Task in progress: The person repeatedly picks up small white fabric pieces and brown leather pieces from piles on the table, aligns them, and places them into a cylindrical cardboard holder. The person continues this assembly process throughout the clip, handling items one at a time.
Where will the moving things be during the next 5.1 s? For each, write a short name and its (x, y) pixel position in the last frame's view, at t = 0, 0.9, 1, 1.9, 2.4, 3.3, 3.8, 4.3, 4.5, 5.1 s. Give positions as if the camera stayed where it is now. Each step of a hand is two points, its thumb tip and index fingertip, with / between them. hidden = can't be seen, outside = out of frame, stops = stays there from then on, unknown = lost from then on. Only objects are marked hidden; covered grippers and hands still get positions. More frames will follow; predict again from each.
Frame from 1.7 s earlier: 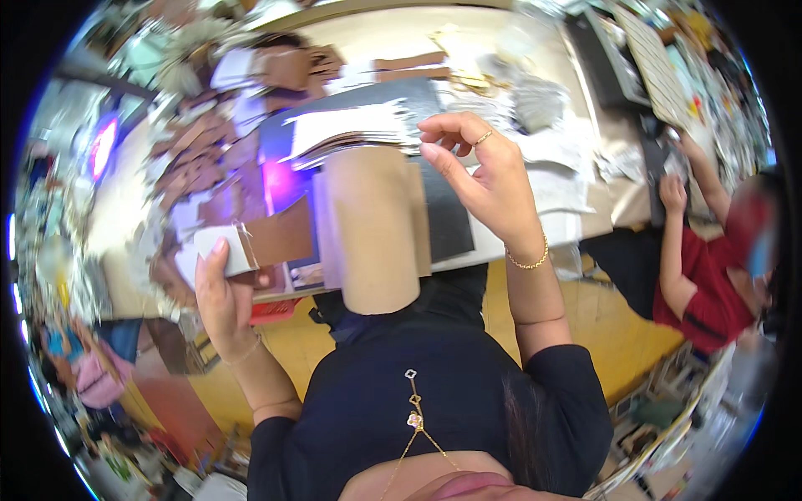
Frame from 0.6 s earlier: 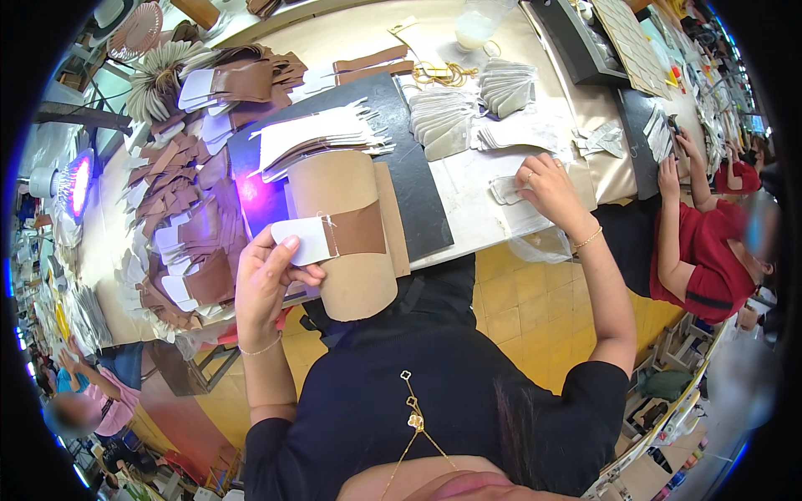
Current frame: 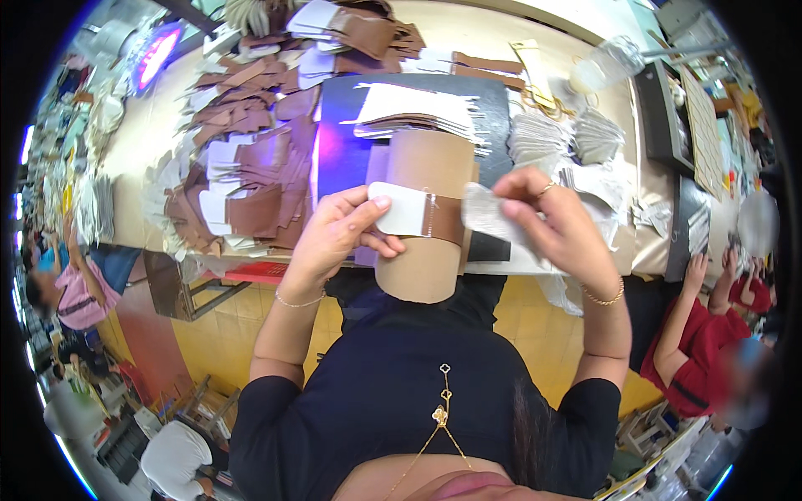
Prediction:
brown leather piece with white tab: (422, 213) (413, 216) (414, 216) (420, 223) (438, 215) (448, 229) (400, 79) hidden hidden hidden
white fabric piece: (499, 218) (422, 216) (423, 215) (420, 227) (438, 225) (447, 226) (398, 73) (417, 103) stops
brown leather piece with white tab: hidden hidden hidden hidden hidden hidden (245, 211) (237, 209) (229, 210) (395, 228)
left hand: (382, 195)/(400, 202) (359, 175)/(401, 206) (361, 176)/(401, 206) (372, 210)/(381, 215) (375, 213)/(380, 211) (427, 238)/(412, 230) (228, 199)/(205, 199) (222, 198)/(204, 197) (213, 201)/(214, 201) (349, 229)/(365, 219)
right hand: (510, 209)/(505, 198) (417, 205)/(421, 183) (416, 206)/(421, 182) (459, 222)/(473, 181) (352, 311)/(331, 232) (462, 245)/(449, 165) (444, 80)/(441, 58) (537, 159)/(542, 139) (585, 224)/(586, 210) (576, 245)/(577, 244)

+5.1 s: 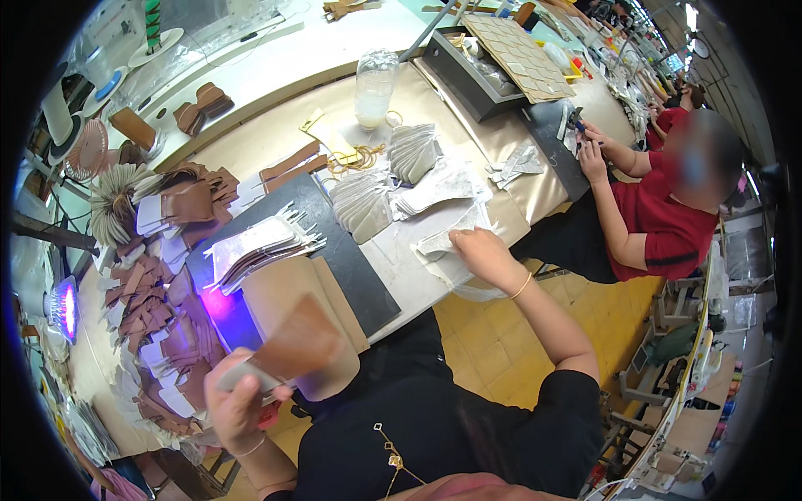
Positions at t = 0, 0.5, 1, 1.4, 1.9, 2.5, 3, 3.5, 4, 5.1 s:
brown leather piece with white tab: (278, 354) (300, 340) (298, 336) (297, 337) (298, 335) (302, 338) (308, 323) (299, 336) (255, 358) hidden
white fabric piece: (449, 240) (342, 290) (284, 350) (287, 348) (292, 344) (300, 343) (317, 326) (299, 340) (236, 373) (249, 238)
left hand: (245, 376)/(257, 360) (248, 341)/(274, 336) (238, 339)/(285, 337) (248, 338)/(287, 337) (262, 346)/(275, 341) (266, 345)/(278, 341) (266, 352)/(274, 348) (270, 348)/(282, 345) (246, 362)/(239, 352) (198, 396)/(199, 390)
right hand: (460, 249)/(461, 247) (368, 281)/(371, 275) (307, 332)/(318, 324) (305, 331)/(317, 323) (335, 329)/(324, 294) (327, 319)/(329, 285) (295, 422)/(250, 377) (351, 333)/(336, 273) (278, 344)/(214, 331) (418, 224)/(411, 209)

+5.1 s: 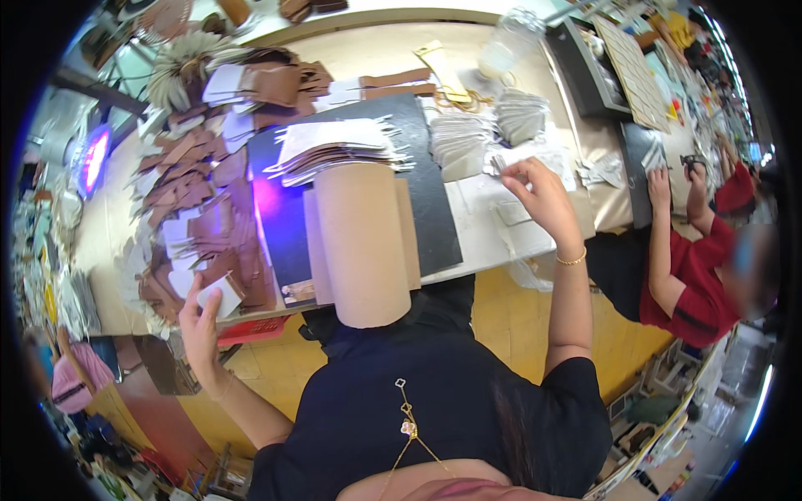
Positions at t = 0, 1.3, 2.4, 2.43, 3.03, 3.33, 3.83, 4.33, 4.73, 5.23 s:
brown leather piece with white tab: (219, 283) (356, 255) (356, 257) (357, 257) (356, 257) (354, 256) (350, 257) (349, 255) (324, 161) (333, 141)
white fabric piece: hidden (453, 235) (366, 257) (365, 258) (362, 261) (359, 261) (351, 266) (359, 256) (313, 160) (331, 135)
left hand: (211, 288)/(213, 282) (316, 249)/(330, 257) (333, 258)/(346, 257) (333, 258)/(346, 257) (315, 261)/(327, 262) (315, 261)/(325, 260) (319, 257)/(324, 263) (333, 259)/(334, 259) (205, 262)/(192, 261) (196, 279)/(180, 281)
right hand: (507, 185)/(504, 168) (469, 238)/(477, 231) (375, 246)/(391, 236) (376, 247)/(393, 236) (408, 238)/(416, 207) (403, 233)/(407, 183) (369, 321)/(343, 252) (423, 246)/(438, 166) (339, 141)/(313, 68) (375, 129)/(376, 107)

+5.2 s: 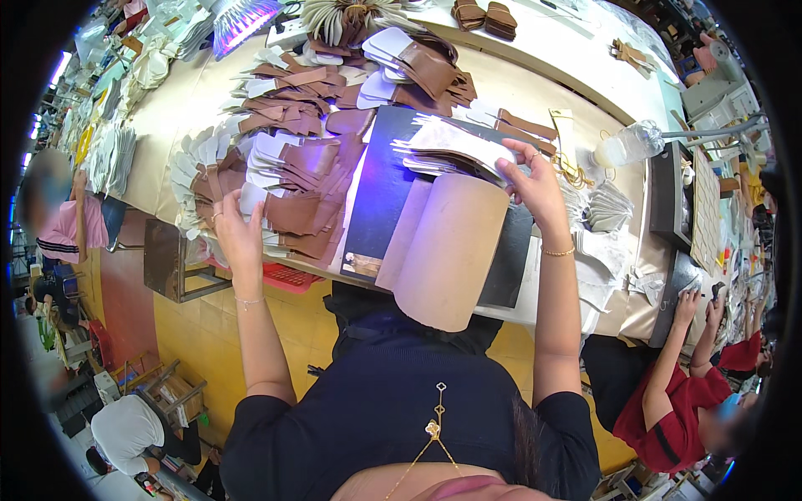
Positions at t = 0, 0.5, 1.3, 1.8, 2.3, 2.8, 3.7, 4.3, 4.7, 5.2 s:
brown leather piece with white tab: (278, 209) (283, 224) (438, 254) (442, 258) (442, 257) (444, 261) (447, 251) (448, 244) (468, 252) (468, 90)
white fabric piece: (593, 279) (593, 279) (567, 292) (445, 255) (441, 253) (458, 260) (464, 249) (467, 240) (474, 259) (467, 83)
left hand: (260, 201)/(242, 194) (278, 223)/(280, 214) (409, 244)/(416, 253) (385, 216)/(425, 247) (393, 219)/(425, 246) (414, 253)/(420, 251) (409, 240)/(414, 241) (418, 233)/(422, 238) (454, 259)/(439, 260) (320, 183)/(296, 154)
right hand: (501, 161)/(507, 142) (582, 268)/(585, 256) (563, 301)/(564, 299) (454, 249)/(465, 245) (451, 251)/(462, 247) (480, 275)/(487, 241) (486, 250)/(518, 210) (479, 285)/(491, 220) (487, 273)/(512, 199) (517, 109)/(522, 97)

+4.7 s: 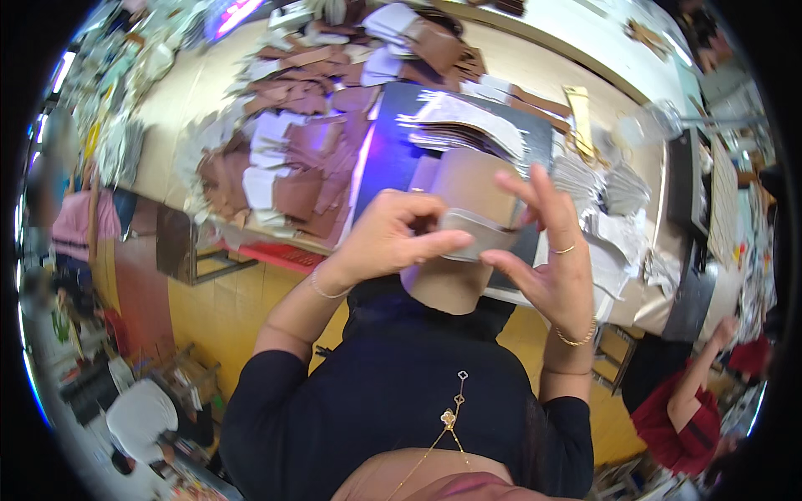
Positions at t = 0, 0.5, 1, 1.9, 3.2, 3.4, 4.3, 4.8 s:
brown leather piece with white tab: (474, 230) (475, 62) hidden hidden hidden hidden hidden hidden
white fabric piece: (474, 235) (474, 55) (486, 119) hidden hidden hidden hidden hidden
brown leather piece with white tab: (282, 192) (282, 192) (282, 192) (282, 192) (363, 226) (479, 284) (454, 248) (453, 249)
white fabric piece: hidden hidden hidden (589, 275) (584, 257) (620, 230) (458, 254) (457, 252)
left hand: (459, 238)/(444, 239) (323, 161)/(299, 132) (440, 145)/(474, 98) (255, 165)/(236, 148) (333, 225)/(350, 223) (419, 245)/(431, 251) (412, 211)/(434, 244) (428, 236)/(436, 246)
right hand: (495, 253)/(520, 174) (526, 81)/(532, 70) (497, 140)/(506, 111) (598, 281)/(601, 263) (594, 256)/(594, 254) (624, 246)/(624, 233) (477, 249)/(487, 249) (471, 250)/(484, 248)

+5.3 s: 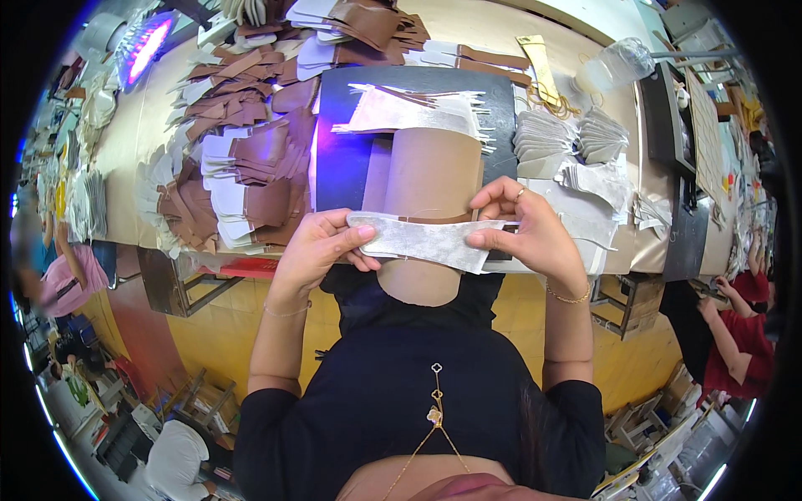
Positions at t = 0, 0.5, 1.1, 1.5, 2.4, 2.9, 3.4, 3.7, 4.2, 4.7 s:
brown leather piece with white tab: (416, 235) (418, 237) (412, 231) (431, 233) (410, 113) hidden hidden hidden hidden hidden
white fabric piece: (419, 240) (420, 240) (416, 234) (425, 243) (405, 110) (423, 116) stops
brown leather piece with white tab: (251, 203) (251, 203) (251, 203) (251, 203) (265, 201) (249, 203) (368, 235) (408, 219) stops
left hand: (370, 226)/(378, 229) (372, 227)/(382, 228) (379, 221)/(389, 222) (417, 239)/(412, 233) (242, 196)/(223, 197) (221, 205)/(224, 203) (335, 223)/(354, 218) (385, 212)/(396, 213) stops
right hand: (469, 241)/(477, 208) (453, 242)/(478, 181) (449, 279)/(471, 194) (471, 230)/(473, 174) (464, 106)/(465, 97) (514, 155)/(522, 139) (587, 236)/(591, 219) (579, 237)/(582, 223) (579, 232)/(584, 223) (580, 242)/(584, 238)

